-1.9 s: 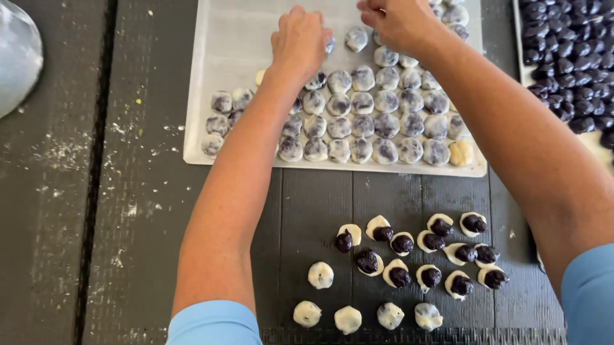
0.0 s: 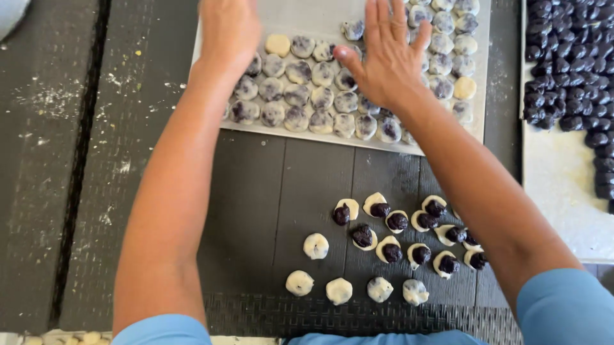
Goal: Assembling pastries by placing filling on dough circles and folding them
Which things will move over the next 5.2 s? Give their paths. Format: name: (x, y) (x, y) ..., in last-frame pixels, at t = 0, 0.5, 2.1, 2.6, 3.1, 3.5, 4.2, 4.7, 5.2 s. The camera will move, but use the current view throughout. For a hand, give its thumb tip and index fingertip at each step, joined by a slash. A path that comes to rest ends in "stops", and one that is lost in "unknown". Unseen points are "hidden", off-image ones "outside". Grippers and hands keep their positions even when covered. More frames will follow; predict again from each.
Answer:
metal tray of filled pastries: (341, 48) (353, 57) (362, 63) stops
right hand: (336, 51)/(369, 8) (454, 129)/(458, 102) unknown

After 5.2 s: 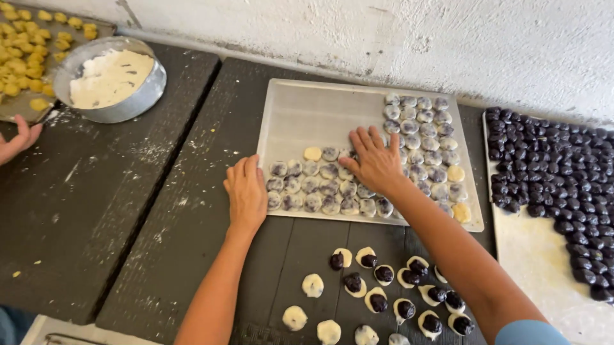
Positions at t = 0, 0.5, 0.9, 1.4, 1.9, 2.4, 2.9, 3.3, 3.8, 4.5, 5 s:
closed round pastry: (312, 286) (312, 286) (312, 286) (333, 298) (378, 121) (379, 117) (379, 119) (379, 121) (380, 121) hidden hidden
closed round pastry: (295, 317) (295, 317) (295, 317) (315, 334) (354, 101) (354, 101) (357, 102) (361, 105) hidden hidden hidden
left hand: (258, 170)/(258, 156) (277, 180)/(269, 162) (310, 280)/(307, 270) (321, 331)/(316, 325) (367, 129)/(362, 120) (369, 139)/(363, 131) (351, 96)/(350, 98) (364, 106)/(359, 102) (369, 124)/(364, 118) (322, 190)/(326, 170) (339, 339)/(335, 317)
right hand: (341, 156)/(352, 133) (371, 175)/(373, 151) (349, 303)/(345, 289) (333, 298)/(332, 286) (385, 126)/(385, 122) (375, 146)/(378, 128) (365, 129)/(369, 122) (375, 119)/(382, 113) (377, 124)/(379, 113) (340, 137)/(361, 112) (370, 320)/(366, 303)

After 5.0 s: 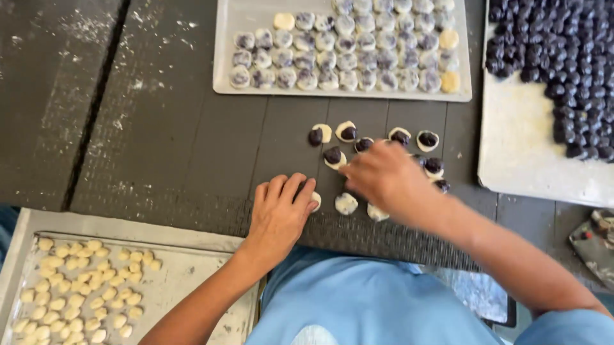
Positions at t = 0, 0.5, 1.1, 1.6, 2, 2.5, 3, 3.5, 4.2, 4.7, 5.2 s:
closed round pastry: (314, 201) (321, 129) outside outside stops
closed round pastry: (346, 203) (365, 122) outside outside hidden hidden hidden outside stops
closed round pastry: (377, 213) (377, 213) (377, 213) (377, 213) (377, 213) (377, 213) (377, 213) (357, 188) (249, 12) (255, 18) (264, 23)
left hand: (317, 204)/(312, 185) (323, 120)/(325, 111) outside outside outside outside (340, 181)/(342, 174) (270, 157)/(273, 143) (237, 39)/(235, 24) (254, 41)/(244, 29) (231, 31)/(230, 24)
right hand: (346, 182)/(343, 168) (364, 130)/(363, 117) outside outside outside outside (387, 205)/(385, 188) (349, 181)/(345, 170) (268, 26)/(263, 15) (256, 15)/(255, 6) (234, 55)/(254, 19)

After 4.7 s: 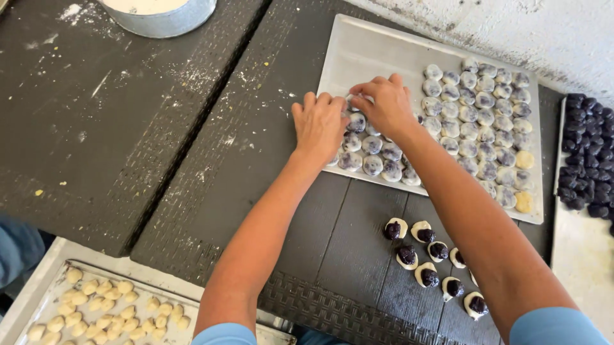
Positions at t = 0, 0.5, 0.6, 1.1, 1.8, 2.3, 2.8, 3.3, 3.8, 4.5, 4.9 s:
dough circle with purple filling: (394, 229) (394, 229) (394, 229) (394, 229) (394, 229) (394, 229) (406, 233) (407, 239) (417, 272) (422, 320) (407, 322)
left hand: (347, 124)/(343, 112) (333, 114)/(334, 108) (330, 118)/(331, 112) (310, 117)/(318, 104) (325, 124)/(334, 112) (331, 164)/(338, 152) (411, 249)/(410, 241) (410, 241)/(407, 231) (422, 267)/(409, 259) (413, 297)/(412, 289) (400, 313)/(416, 283)
right hand: (355, 100)/(355, 92) (340, 144)/(361, 111) (329, 159)/(353, 124) (298, 180)/(332, 131) (328, 135)/(357, 103) (407, 170)/(404, 158) (403, 224)/(405, 218) (417, 251)/(416, 232) (419, 298)/(432, 272) (439, 341)/(442, 332) (399, 324)/(405, 310)

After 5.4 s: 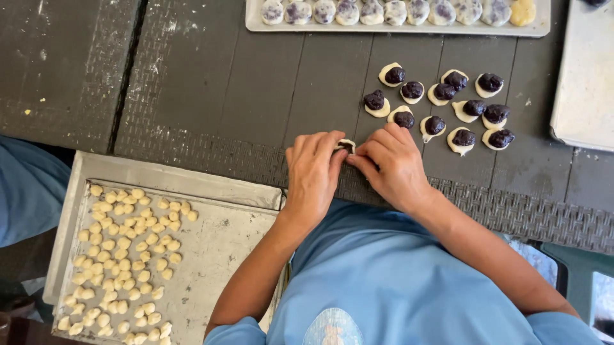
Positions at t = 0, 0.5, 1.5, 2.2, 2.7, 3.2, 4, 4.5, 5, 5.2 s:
dough circle with purple filling: (376, 103) (376, 103) (376, 103) (373, 109) (381, 121) (377, 102) (339, 106) (333, 107) stops
left hand: (348, 152)/(344, 135) (346, 159)/(336, 133) (360, 143)/(357, 123) (384, 125)/(381, 94) (376, 127)/(388, 98) (378, 109)/(380, 91) (330, 109)/(332, 72) (325, 113)/(329, 102) (331, 112)/(333, 102) (329, 108)/(333, 107)
right hand: (348, 155)/(359, 149) (362, 146)/(359, 134) (372, 60)/(367, 31) (384, 114)/(386, 115) (379, 126)/(384, 114) (377, 110)/(381, 95) (331, 104)/(339, 100) (331, 112)/(340, 101) (341, 113)/(345, 109) (331, 106)/(338, 102)

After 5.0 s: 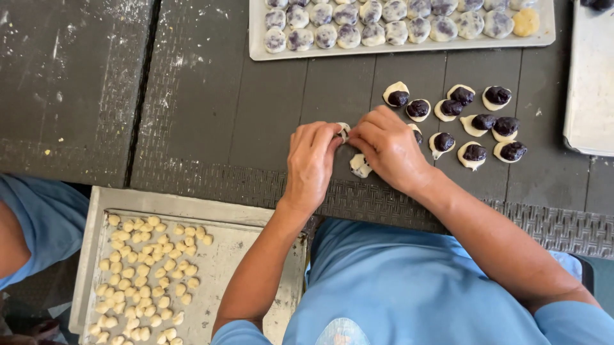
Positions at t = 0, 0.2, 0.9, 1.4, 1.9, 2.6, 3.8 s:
dough circle with purple filling: (414, 135) (414, 135) (414, 135) (417, 145) (414, 151) (422, 173) (413, 167)
left hand: (340, 139)/(341, 130) (337, 136)/(342, 135) (388, 143)/(388, 126) (413, 155)/(412, 133) (418, 157)/(421, 145) (425, 164)/(427, 159) (406, 168)/(414, 160)
right hand: (349, 138)/(352, 134) (339, 133)/(346, 129) (401, 104)/(399, 99) (416, 155)/(416, 153) (419, 162)/(421, 144) (421, 178)/(430, 168) (406, 173)/(419, 160)

